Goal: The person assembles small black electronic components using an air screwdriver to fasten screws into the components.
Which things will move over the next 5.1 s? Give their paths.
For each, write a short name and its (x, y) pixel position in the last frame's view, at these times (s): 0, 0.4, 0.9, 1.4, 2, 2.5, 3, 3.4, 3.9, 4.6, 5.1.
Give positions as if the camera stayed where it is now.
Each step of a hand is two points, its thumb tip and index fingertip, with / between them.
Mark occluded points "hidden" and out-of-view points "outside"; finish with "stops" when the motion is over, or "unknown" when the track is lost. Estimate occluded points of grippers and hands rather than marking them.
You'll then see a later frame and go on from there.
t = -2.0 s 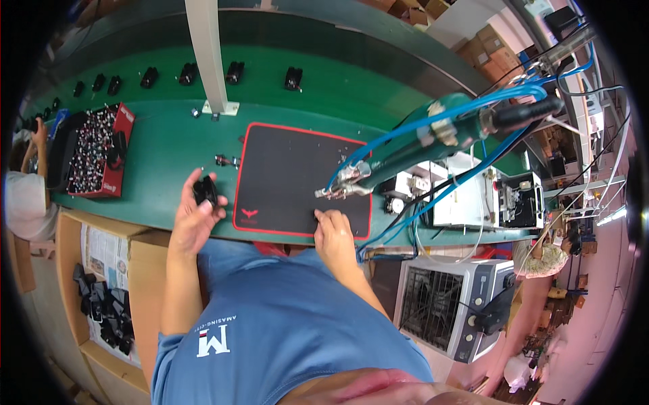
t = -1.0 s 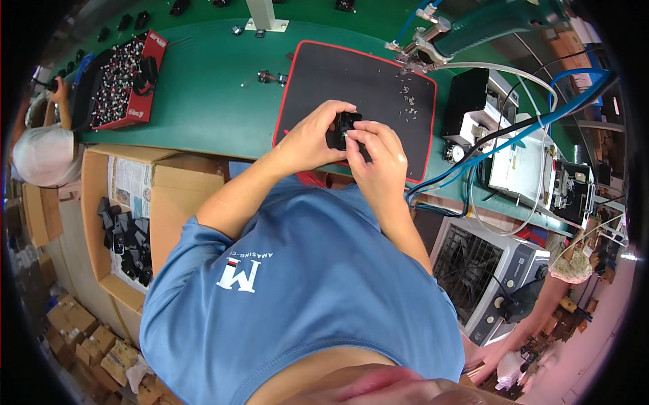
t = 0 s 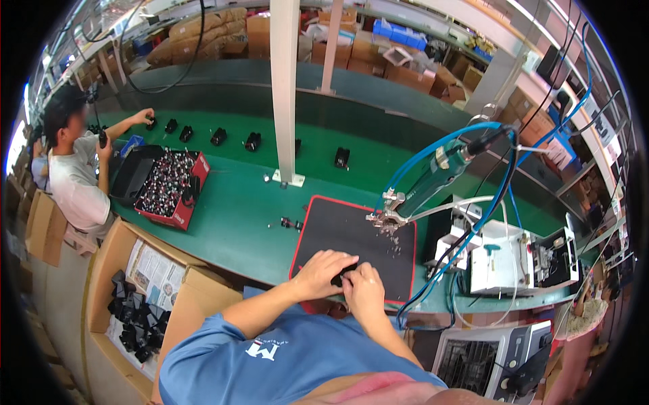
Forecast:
black plastic housing: (343, 273) (339, 256) (340, 255) (339, 260) stops
green air screwdriver: (434, 177) (434, 177) (428, 199) (396, 222) (390, 222) (401, 223) (409, 218) (403, 220) (396, 219) (404, 223) (400, 226)
left hand: (343, 286)/(356, 258) (346, 273)/(345, 239) (346, 272)/(344, 246) (346, 280)/(338, 265) (347, 278)/(338, 264) (346, 277)/(337, 264) (343, 281)/(345, 258) (342, 274)/(340, 265) (342, 274)/(341, 266) (341, 284)/(348, 257) (343, 281)/(339, 266)
right hand: (345, 281)/(347, 277) (427, 205)/(465, 188) (462, 200)/(417, 166) (430, 237)/(386, 195) (420, 237)/(377, 200) (438, 234)/(393, 194) (450, 235)/(395, 190) (442, 234)/(388, 192) (433, 237)/(379, 193) (437, 242)/(388, 198) (432, 246)/(384, 201)

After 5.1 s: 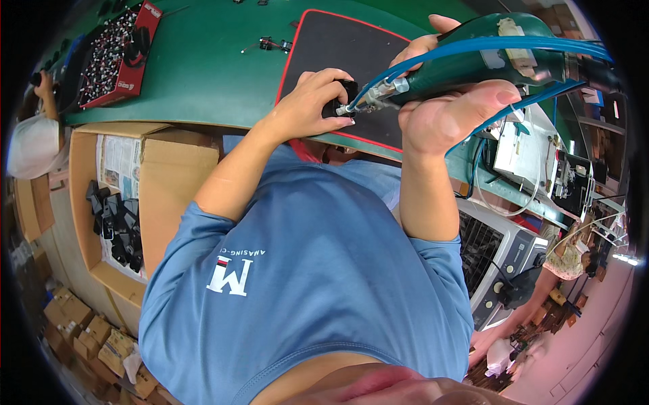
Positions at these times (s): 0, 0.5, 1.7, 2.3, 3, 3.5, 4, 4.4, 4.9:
black plastic housing: (341, 98) (340, 98) (341, 105) (341, 104) outside outside outside outside outside
green air screwdriver: (472, 59) (465, 60) (451, 42) (497, 33) (536, 108) (504, 99) (490, 111) (529, 92) (524, 5)
small wired circuit board: hidden hidden hidden (342, 108) (417, 7) (431, 4) hidden hidden hidden
left hand: (347, 122)/(343, 103) (348, 124)/(340, 104) (350, 128)/(352, 85) (346, 127)/(354, 82) (413, 30)/outside (424, 30)/outside outside (293, 38)/outside (121, 184)/(109, 168)
right hand: (523, 113)/(428, 19) (519, 107)/(427, 20) (504, 89)/(410, 7) (589, 102)/outside (526, 142)/(492, 68) (494, 128)/(467, 72) (473, 135)/(455, 84) (506, 105)/(512, 62) (286, 59)/(286, 36)

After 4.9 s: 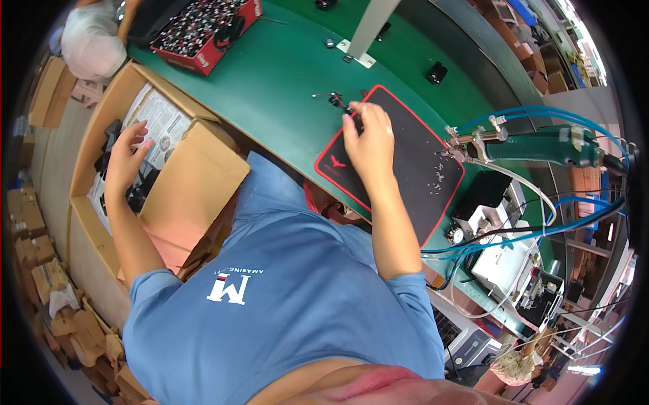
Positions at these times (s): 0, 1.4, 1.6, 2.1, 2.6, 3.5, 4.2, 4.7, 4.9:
black plastic housing: hidden (130, 120) (203, 129) (346, 149) (368, 170) (373, 180) (378, 168) stops
green air screwdriver: (537, 147) (537, 147) (537, 147) (537, 147) (537, 147) (537, 147) (537, 147) (515, 175) (499, 182)
small wired circuit board: (351, 110) (377, 198) (379, 200) (375, 194) (376, 189) (375, 184) (381, 174) (380, 173) hidden
left hand: (147, 142)/(143, 121) (120, 124)/(127, 108) (172, 138)/(215, 90) (348, 149)/(364, 128) (357, 188)/(384, 152) (368, 193)/(394, 168) (373, 186)/(397, 152) (373, 189)/(379, 166) (374, 192)/(375, 172)
right hand: (345, 121)/(355, 102) (370, 199)/(377, 193) (371, 197)/(376, 191) (369, 199)/(373, 197) (372, 198)/(378, 194) (371, 190)/(376, 187) (411, 195)/(419, 194) (561, 218)/(528, 136) (524, 235)/(482, 139)

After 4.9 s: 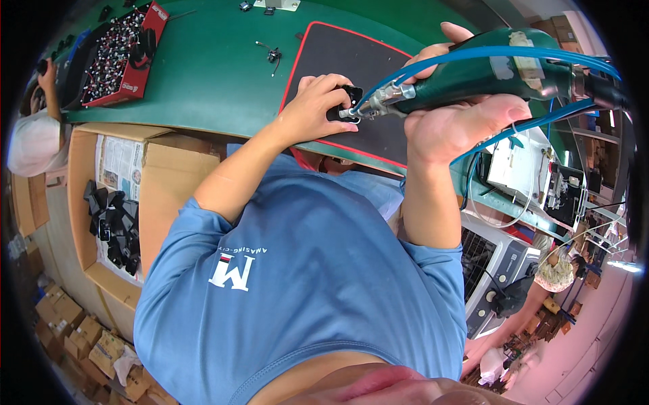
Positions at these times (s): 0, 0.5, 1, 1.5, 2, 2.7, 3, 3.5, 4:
black plastic housing: (345, 103) (343, 105) (344, 105) (344, 112) (344, 112) (352, 100) (378, 15) outside outside
green air screwdriver: (482, 71) (468, 69) (468, 66) (459, 59) (457, 59) (549, 85) (511, 96) (557, 109) (528, 71)
left hand: (352, 130)/(344, 109) (352, 131)/(343, 110) (349, 131)/(351, 104) (352, 137)/(354, 97) (352, 138)/(354, 96) (354, 127)/(361, 78) (370, 33)/(382, 1) (362, 12)/outside (128, 133)/(127, 110)
right hand: (536, 130)/(441, 29) (515, 117)/(431, 32) (522, 122)/(434, 29) (505, 109)/(420, 30) (502, 112)/(420, 26) (609, 161)/(546, 36) (508, 117)/(488, 65) (518, 129)/(533, 99) (283, 68)/(283, 51)

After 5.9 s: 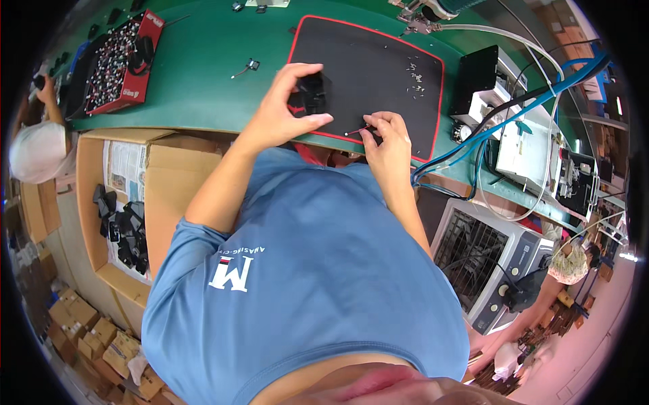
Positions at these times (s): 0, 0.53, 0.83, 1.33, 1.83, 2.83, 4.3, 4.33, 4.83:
black plastic housing: (309, 94) (346, 101) (347, 102) (347, 104) (347, 105) (346, 99) (346, 104) (346, 104) (345, 91)
green air screwdriver: (451, 5) (451, 5) (451, 5) (451, 5) (451, 5) (462, 53) (451, 44) (451, 46) (547, 45)
small wired circuit board: (369, 129) (372, 122) (369, 120) (347, 108) (345, 108) hidden hidden hidden (346, 98)
left hand: (322, 118)/(314, 66) (350, 125)/(361, 74) (350, 127)/(362, 75) (347, 123)/(365, 82) (349, 125)/(362, 83) (354, 123)/(346, 105) (355, 129)/(354, 86) (355, 129)/(354, 87) (354, 121)/(358, 70)
right hand: (362, 131)/(366, 120) (369, 128)/(373, 121) (371, 128)/(376, 124) (353, 117)/(355, 111) (386, 116)/(383, 99) (484, 81)/(415, 19) (463, 70)/(397, 25) (461, 73)/(396, 28) unknown

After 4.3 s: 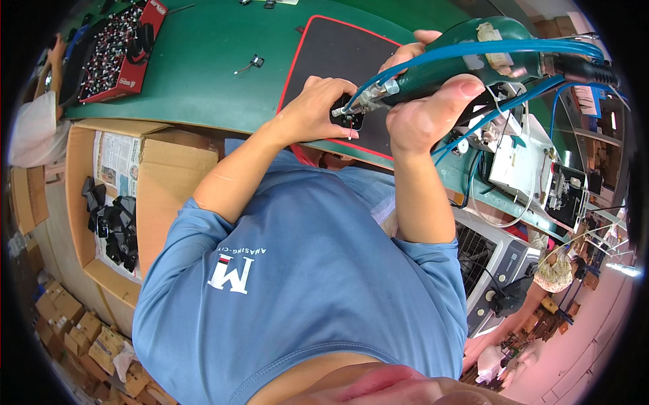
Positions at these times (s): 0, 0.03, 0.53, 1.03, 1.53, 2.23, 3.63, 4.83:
black plastic housing: (348, 111) (348, 112) (348, 99) (376, 3) outside (291, 3) (339, 109) (340, 120)
green air screwdriver: (461, 63) (461, 65) (559, 75) (529, 88) (548, 117) (527, 73) stops
small wired circuit board: hidden hidden (349, 106) hidden hidden hidden (339, 116) (340, 125)
small black hand screwdriver: hidden hidden hidden hidden hidden hidden (439, 192) (378, 142)
left hand: (355, 137)/(357, 95) (354, 138)/(357, 95) (354, 129)/(363, 78) (395, 9)/outside outside (284, 0)/outside (339, 133)/(355, 84) (338, 141)/(356, 100)

